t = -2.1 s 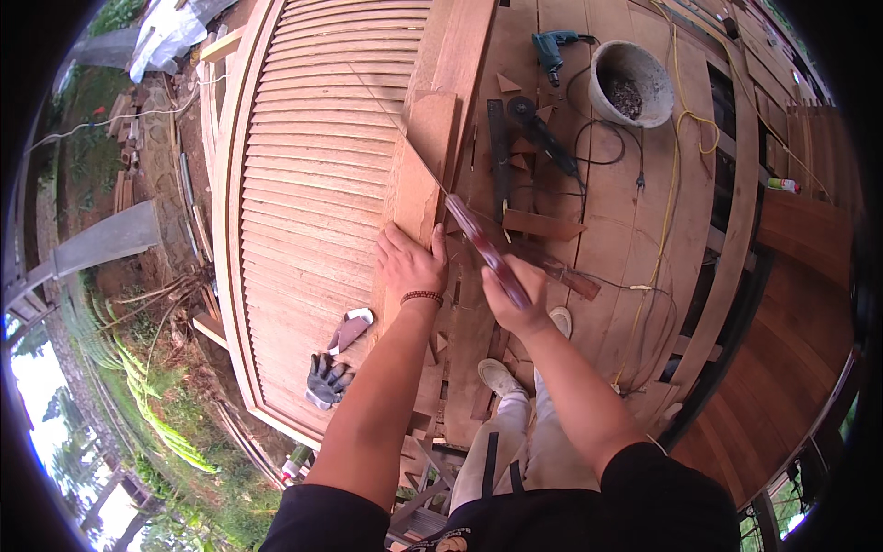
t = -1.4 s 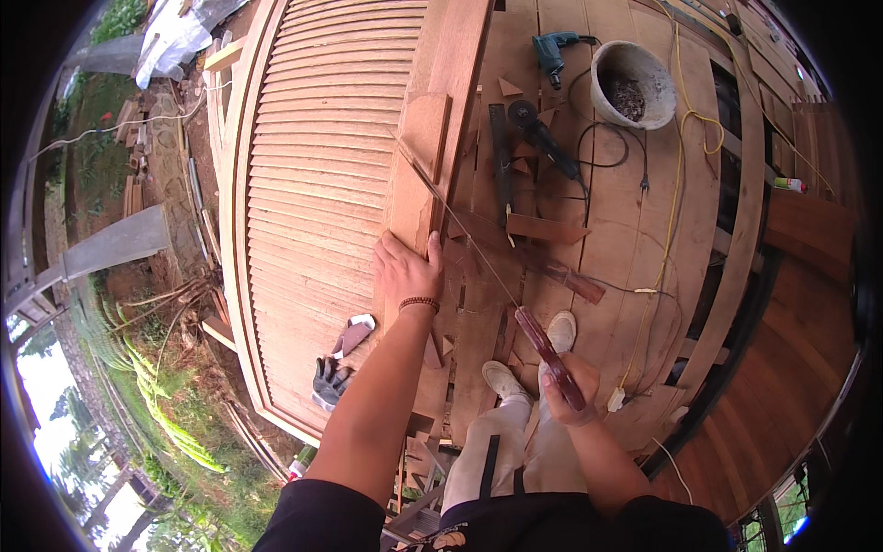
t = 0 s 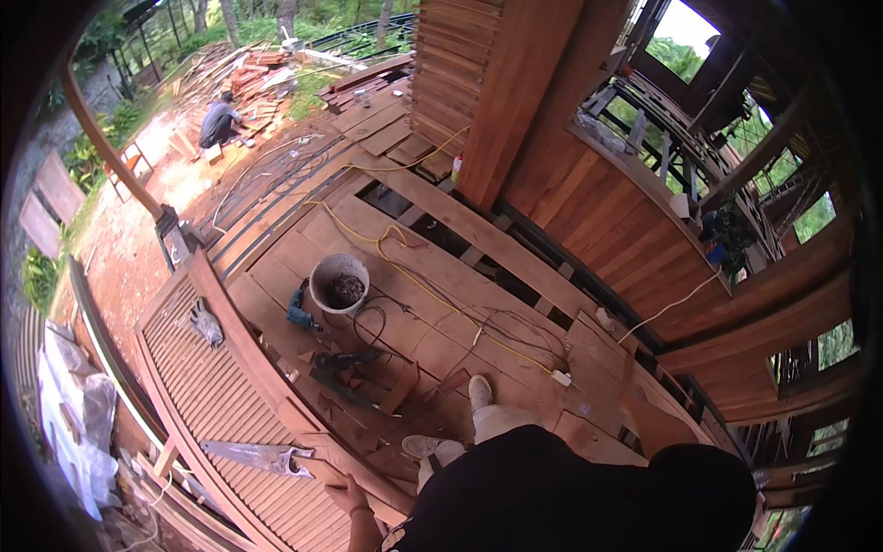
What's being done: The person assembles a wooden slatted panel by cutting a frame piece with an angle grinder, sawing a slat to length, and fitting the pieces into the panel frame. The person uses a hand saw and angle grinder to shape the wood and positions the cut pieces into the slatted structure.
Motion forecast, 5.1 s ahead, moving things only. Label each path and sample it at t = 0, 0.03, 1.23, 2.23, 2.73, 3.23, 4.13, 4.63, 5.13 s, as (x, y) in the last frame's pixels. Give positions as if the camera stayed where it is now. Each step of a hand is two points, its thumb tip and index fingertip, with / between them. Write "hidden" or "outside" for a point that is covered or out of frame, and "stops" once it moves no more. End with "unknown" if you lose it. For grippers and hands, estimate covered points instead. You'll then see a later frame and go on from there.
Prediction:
mitered wooden frame plank: (335, 477) (326, 475) (366, 211) (295, 165) (251, 144) (237, 170) (200, 221) (180, 216) (165, 242)
left hand: (347, 470)/(329, 477) (347, 469)/(330, 474) (307, 244)/(284, 229) (241, 173)/(254, 161) (221, 160)/(228, 151) (213, 221)/(216, 210) (203, 257)/(206, 258) (195, 247)/(200, 248) (205, 247)/(214, 240)
right hand: (606, 404)/(611, 400) (603, 411)/(607, 407) (469, 178)/(459, 192) (362, 120)/(361, 126) (289, 121)/(271, 120) (259, 132)/(259, 141) (198, 176)/(197, 183) (173, 187)/(163, 199) (145, 231)/(140, 249)

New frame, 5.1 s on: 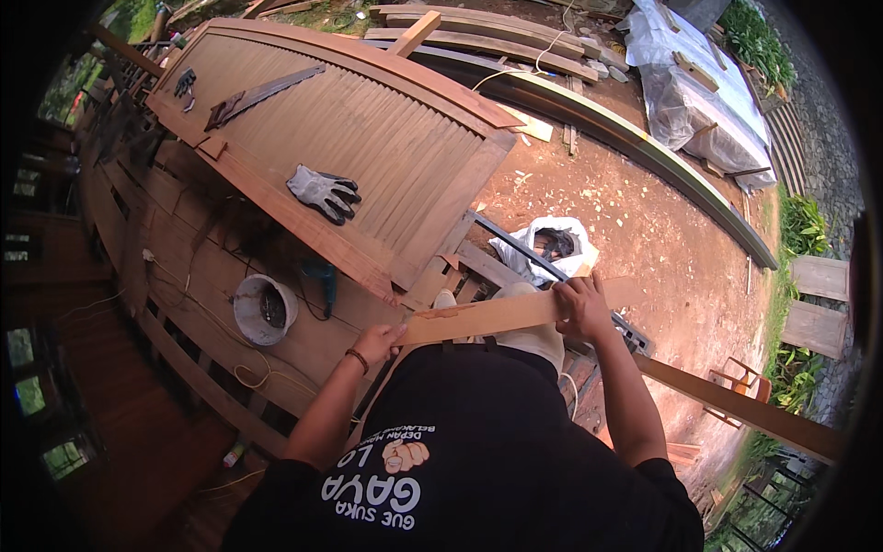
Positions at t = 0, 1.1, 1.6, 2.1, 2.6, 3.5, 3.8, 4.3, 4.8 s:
mitered wooden frame plank: (499, 316) (455, 212) (456, 219) (453, 218) (458, 217) (458, 214) (455, 214) (456, 221) (427, 208)
left hand: (405, 326)/(401, 342) (392, 324)/(395, 323) (401, 318)/(402, 318) (396, 323)/(397, 322) (401, 318)/(402, 316) (394, 323)/(397, 323) (391, 325)/(395, 325) (397, 327)/(402, 329) (381, 307)/(386, 308)
right hand: (563, 324)/(558, 288) (486, 196)/(494, 166) (478, 198)/(499, 186) (468, 202)/(490, 195) (474, 197)/(487, 191) (470, 203)/(499, 186) (472, 211)/(492, 179) (459, 228)/(439, 217) (459, 195)/(435, 168)

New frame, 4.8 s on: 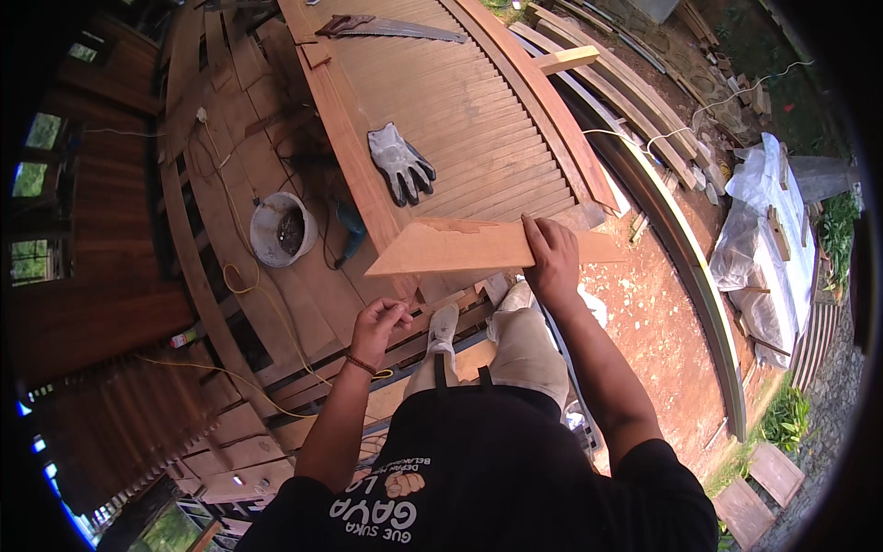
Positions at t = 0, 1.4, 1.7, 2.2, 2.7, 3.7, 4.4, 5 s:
mitered wooden frame plank: (497, 246) (508, 256) (514, 254) (504, 259) (509, 250) (553, 237) (555, 235) (547, 242)
left hand: (400, 307)/(404, 309) (411, 316)/(411, 314) (415, 312)/(416, 306) (410, 323)/(412, 317) (394, 311)/(379, 306) (532, 266)/(538, 222) (535, 262)/(542, 219) unknown
right hand: (532, 250)/(526, 214) (531, 246)/(542, 257) (541, 244)/(537, 256) (544, 241)/(536, 256) (529, 240)/(533, 254) (575, 239)/(580, 243) (580, 214)/(591, 226) (596, 217)/(591, 217)

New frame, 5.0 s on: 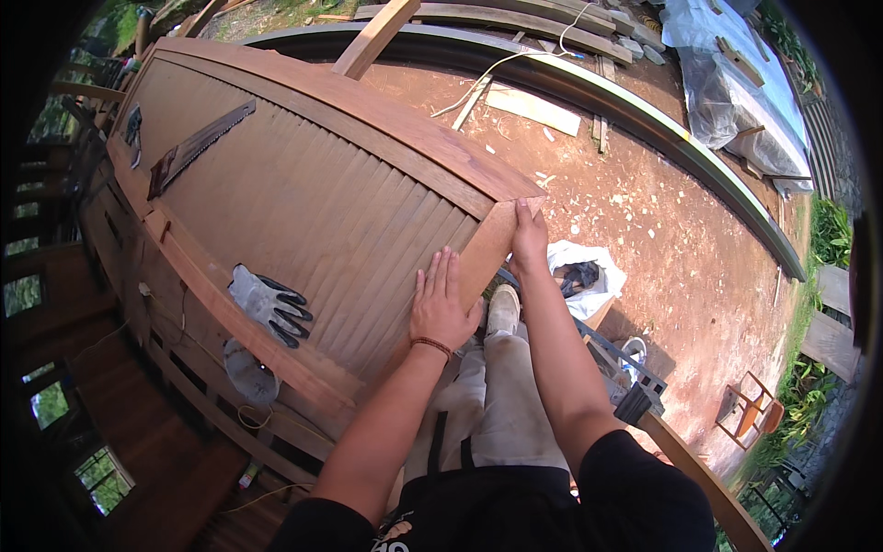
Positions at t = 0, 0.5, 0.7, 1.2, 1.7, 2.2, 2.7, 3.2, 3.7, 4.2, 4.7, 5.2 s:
mitered wooden frame plank: (466, 283) (447, 310) (450, 313) (443, 312) (447, 287) stops
folded reddish sandpaper: (131, 158) (131, 158) (131, 158) (131, 158) (131, 158) (131, 158) (131, 158) (131, 158) (131, 158) (140, 152) (128, 333) (151, 447)
right hand: (521, 199)/(519, 195) (532, 186)/(521, 190) (528, 185)/(520, 188) (557, 270)/(553, 274) (609, 327)/(609, 317) (507, 309)/(529, 306) (326, 348)/(338, 331) (437, 438)/(458, 437) (185, 204)/(192, 190) (148, 177)/(162, 161) (166, 332)/(170, 327) (185, 443)/(187, 413)

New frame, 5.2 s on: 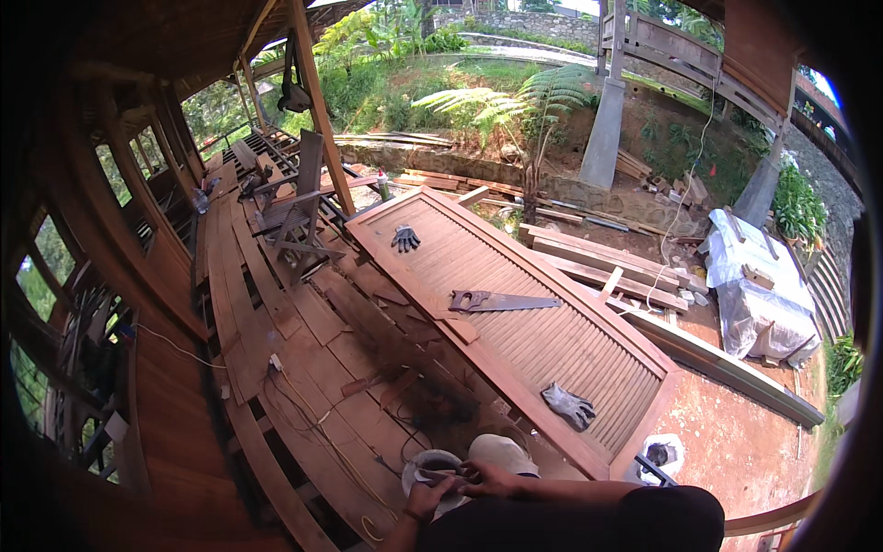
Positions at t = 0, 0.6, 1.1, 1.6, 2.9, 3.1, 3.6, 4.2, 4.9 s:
folded reddish sandpaper: (441, 475) (512, 483) (631, 547) outside (702, 484) (713, 448) (678, 372) (677, 361) (675, 362)
left hand: (451, 477)/(455, 473) (500, 477)/(501, 478) (463, 489)/(458, 492) (490, 473)/(487, 476) (631, 428)/(619, 401) (626, 431)/(617, 404) (619, 445)/(614, 416) stops
right hand: (459, 488)/(462, 467) (514, 493)/(517, 488) outside outside (690, 498)/(691, 498) (703, 464)/(703, 464) (665, 390)/(664, 385) (668, 387)/(664, 379) (669, 380)/(669, 378)

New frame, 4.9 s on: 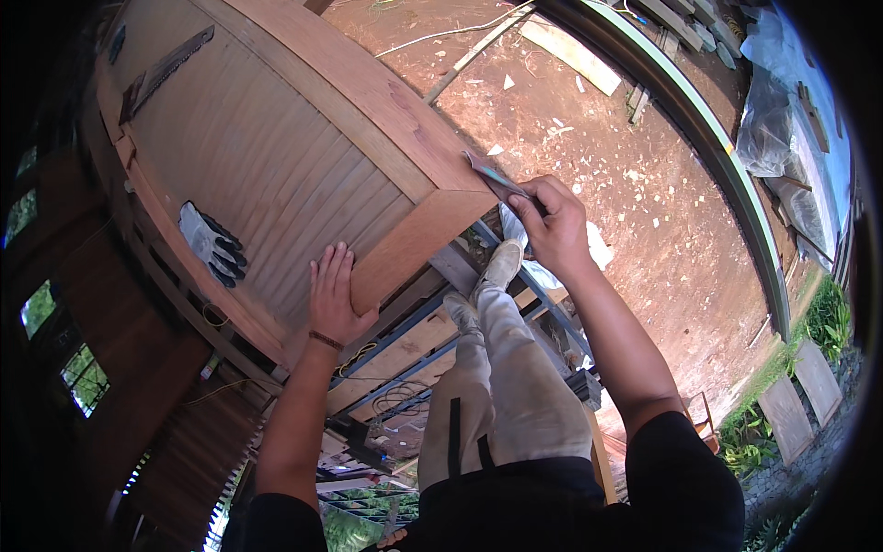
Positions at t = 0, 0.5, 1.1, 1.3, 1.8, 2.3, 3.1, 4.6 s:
folded reddish sandpaper: (497, 181) (434, 198) (470, 169) (419, 195) (416, 247) (499, 156) (481, 194) (543, 303)
left hand: (370, 300)/(351, 250) (376, 300)/(357, 249) (377, 302)/(358, 250) (377, 302)/(358, 250) (375, 298)/(355, 249) (377, 298)/(358, 248) (380, 300)/(362, 247) (410, 255)/(377, 203)
right hand: (512, 199)/(517, 191) (477, 213)/(466, 202) (491, 188)/(482, 175) (470, 197)/(459, 187) (460, 259)/(451, 245) (515, 168)/(516, 160) (514, 199)/(500, 188) (540, 320)/(543, 317)

